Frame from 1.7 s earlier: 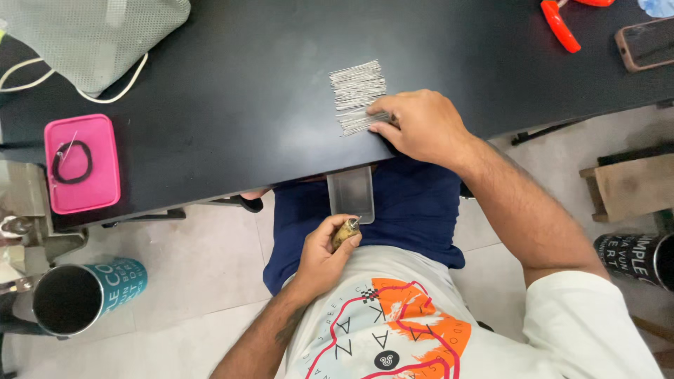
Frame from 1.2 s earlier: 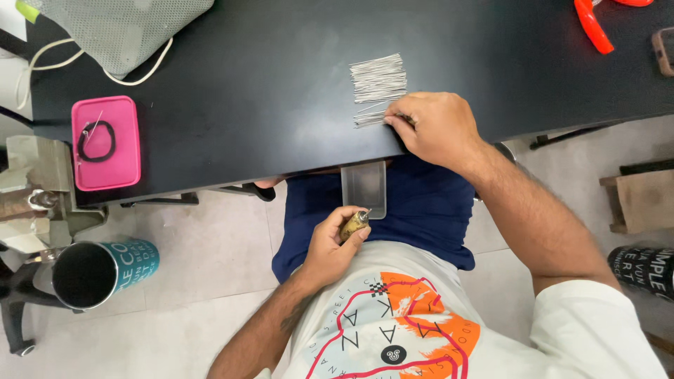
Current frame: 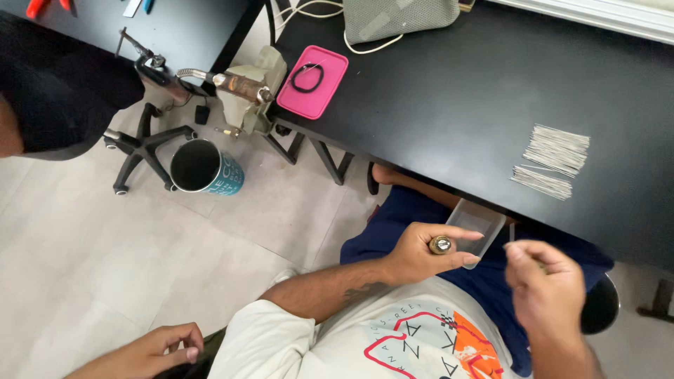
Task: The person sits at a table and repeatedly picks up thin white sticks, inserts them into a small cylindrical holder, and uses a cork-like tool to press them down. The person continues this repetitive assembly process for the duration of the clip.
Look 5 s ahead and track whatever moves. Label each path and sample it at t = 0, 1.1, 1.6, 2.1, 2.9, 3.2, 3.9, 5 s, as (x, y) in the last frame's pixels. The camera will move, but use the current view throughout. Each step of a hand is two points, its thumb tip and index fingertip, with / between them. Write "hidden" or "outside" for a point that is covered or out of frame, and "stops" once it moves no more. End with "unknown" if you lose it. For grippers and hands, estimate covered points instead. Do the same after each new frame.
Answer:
wooden-handled holder with metal pin: (439, 245) (374, 237) (386, 229) (397, 240) (395, 256) (390, 261) (393, 258) (398, 237)
cork-like wooden pressing tool: hidden (439, 242) (465, 229) (465, 227) hidden hidden hidden (441, 232)
thin white stick: (512, 234) (400, 227) (426, 213) (427, 210) (425, 242) (435, 249) (434, 248) (420, 216)
left hand: (472, 260)/(480, 239) (406, 236)/(405, 224) (388, 235)/(399, 207) (403, 246)/(408, 219) (403, 263)/(407, 237) (399, 271)/(408, 252) (404, 272)/(412, 254) (412, 243)/(415, 228)
right hand: (516, 246)/(514, 243) (408, 236)/(407, 233) (434, 219)/(433, 219) (435, 218)/(436, 217) (442, 234)/(439, 237) (441, 258)/(427, 260) (441, 262)/(427, 261) (441, 243)/(450, 228)

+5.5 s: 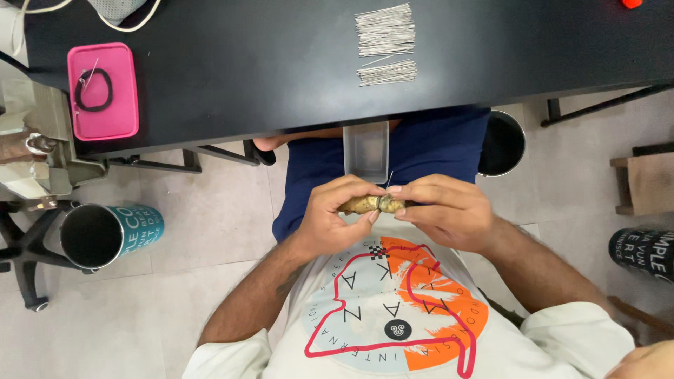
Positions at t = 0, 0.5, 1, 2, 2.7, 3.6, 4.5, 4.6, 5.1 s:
wooden-handled holder with metal pin: (361, 204) (376, 202) hidden hidden hidden (353, 181) (350, 182) (350, 179) (345, 187)
cork-like wooden pressing tool: (393, 205) (401, 201) (386, 199) (385, 185) (381, 180) (413, 152) (412, 79) (413, 77) (422, 82)
left hand: (379, 209)/(382, 191) (383, 205)/(382, 191) (362, 184)/(376, 182) (359, 181)/(371, 178) (360, 178)/(371, 167) (370, 179)/(367, 164) (363, 186)/(366, 168) (362, 181)/(364, 159) (355, 185)/(355, 165)
right hand: (400, 213)/(395, 214) (401, 180)/(410, 220) (378, 216)/(386, 184) (390, 176)/(382, 190) (379, 190)/(384, 171) (416, 148)/(402, 133) (399, 77)/(398, 73) (400, 74)/(401, 72) (406, 76)/(404, 70)

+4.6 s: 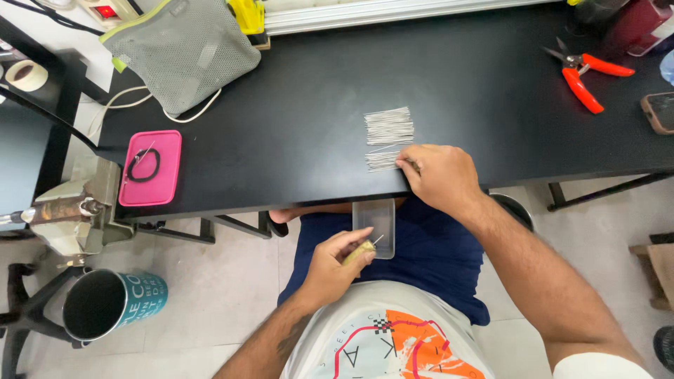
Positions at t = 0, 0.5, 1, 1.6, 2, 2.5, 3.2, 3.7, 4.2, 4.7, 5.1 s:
wooden-handled holder with metal pin: (359, 252) (354, 258) (355, 261) (357, 295) (359, 291) (353, 263) (362, 270) (375, 268) hidden hidden hidden
cork-like wooden pressing tool: (414, 166) (421, 171) (423, 171) (421, 201) (419, 224) (417, 259) (406, 266) (404, 271) (402, 272) (400, 263) (396, 257)
thin white stick: hidden hidden (388, 166) (393, 284) (392, 281) (384, 240) (392, 255) hidden hidden hidden hidden
left hand: (371, 254)/(372, 234) (364, 257)/(364, 238) (364, 260)/(366, 244) (364, 304)/(376, 286) (366, 304)/(380, 283) (369, 270)/(372, 253) (374, 276)/(382, 265) (380, 274)/(386, 256) (382, 263)/(393, 254) (370, 256)/(383, 256) (371, 252)/(397, 229)
right hand: (403, 164)/(403, 163) (407, 166)/(405, 161) (409, 164)/(406, 167) (409, 274)/(407, 272) (414, 267)/(405, 273) (417, 272)/(408, 262) (428, 269)/(420, 265) (403, 294)/(407, 267) (413, 242)/(430, 280) (407, 244)/(409, 289) (403, 247)/(404, 273)

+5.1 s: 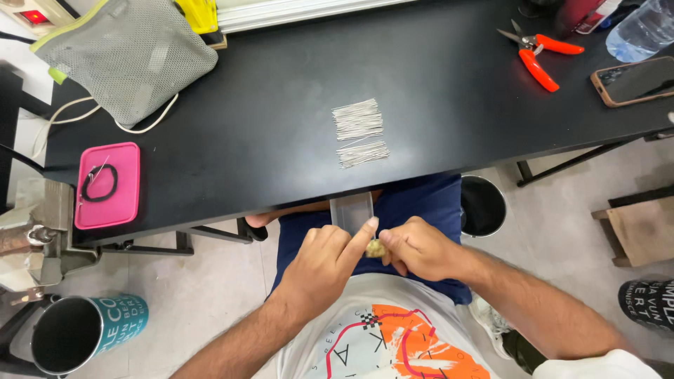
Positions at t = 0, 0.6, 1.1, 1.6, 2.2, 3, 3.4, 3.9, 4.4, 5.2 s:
wooden-handled holder with metal pin: hidden hidden (349, 249) (343, 250) (337, 251) (332, 278) (333, 278) (325, 260) (335, 260) (356, 254)
cork-like wooden pressing tool: (376, 248) (374, 243) (372, 236) (403, 209) (384, 159) hidden hidden (384, 243) (376, 253) (383, 255)
thin white stick: hidden hidden hidden hidden (356, 163) (361, 263) (361, 270) (354, 238) (363, 245) hidden
left hand: (351, 246)/(374, 221) (343, 246)/(360, 239) (355, 248)/(356, 212) (351, 234)/(352, 222) (349, 251)/(351, 233) (340, 286)/(351, 261) (345, 290)/(355, 272) (341, 266)/(345, 247) (351, 266)/(354, 250) (351, 256)/(370, 247)
right hand: (382, 238)/(386, 263) (379, 229)/(388, 260) (367, 238)/(371, 245) (402, 207)/(387, 196) (375, 159)/(374, 156) (369, 254)/(361, 257) (366, 259)/(360, 262) (383, 255)/(380, 239) (387, 253)/(384, 248) (380, 222)/(403, 271)

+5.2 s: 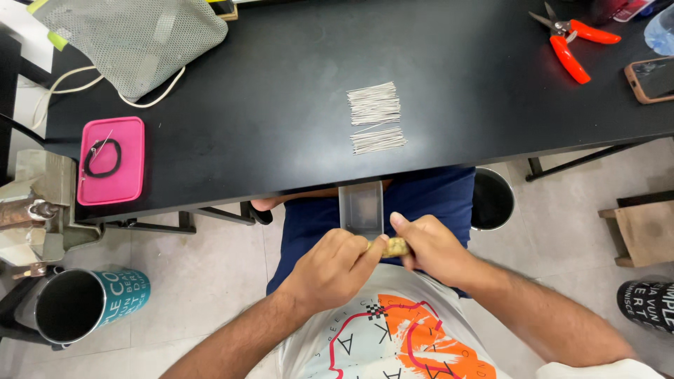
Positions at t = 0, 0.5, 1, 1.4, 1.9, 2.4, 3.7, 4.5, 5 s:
wooden-handled holder with metal pin: (370, 246) hidden hidden hidden hidden (358, 235) (346, 248) (348, 269) (342, 251)
cork-like wooden pressing tool: (395, 247) (386, 243) (387, 237) (385, 236) (386, 239) (412, 204) (416, 175) (406, 212) (400, 239)
thin white stick: hidden hidden hidden hidden hidden hidden hidden (376, 262) (368, 226)
left hand: (365, 249)/(385, 240) (359, 238)/(385, 216) (354, 232)/(382, 213) (356, 229)/(382, 208) (363, 230)/(389, 209) (371, 234)/(366, 221) (352, 245)/(352, 235) (362, 282)/(370, 265) (361, 260)/(362, 242)
right hand: (394, 214)/(415, 265) (388, 229)/(396, 262) (389, 220)/(399, 255) (389, 221)/(394, 248) (384, 224)/(395, 254) (409, 205)/(399, 189) (395, 165)/(391, 168) (389, 252)/(382, 258) (396, 249)/(390, 233)

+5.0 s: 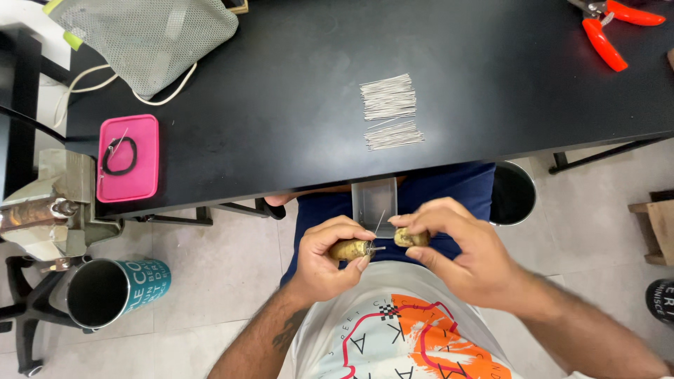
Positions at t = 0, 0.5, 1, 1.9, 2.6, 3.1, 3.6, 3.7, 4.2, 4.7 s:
wooden-handled holder with metal pin: (351, 249) (358, 249) (382, 256) hidden hidden hidden (373, 228) (371, 229) (358, 231) (355, 242)
cork-like wooden pressing tool: (411, 238) (404, 245) (407, 257) (396, 240) (396, 238) (398, 238) (429, 202) (436, 198) (413, 147) (428, 164)
thin white stick: (378, 224) (387, 234) (385, 240) (382, 250) hidden hidden hidden hidden hidden hidden
left hand: (370, 259)/(372, 240) (374, 256)/(378, 240) (386, 264)/(385, 248) (369, 234)/(383, 230) (366, 226)/(388, 204) (371, 227)/(397, 208) (385, 228)/(381, 217) (376, 224)/(379, 213) (367, 229)/(371, 214) (356, 237)/(357, 222)
right hand: (407, 248)/(401, 232) (411, 250)/(411, 235) (404, 236)/(419, 272) (399, 261)/(391, 225) (400, 229)/(406, 234) (401, 218)/(404, 249) (425, 200)/(411, 185) (434, 196)/(418, 185) (400, 144)/(399, 143) (404, 159)/(400, 159)

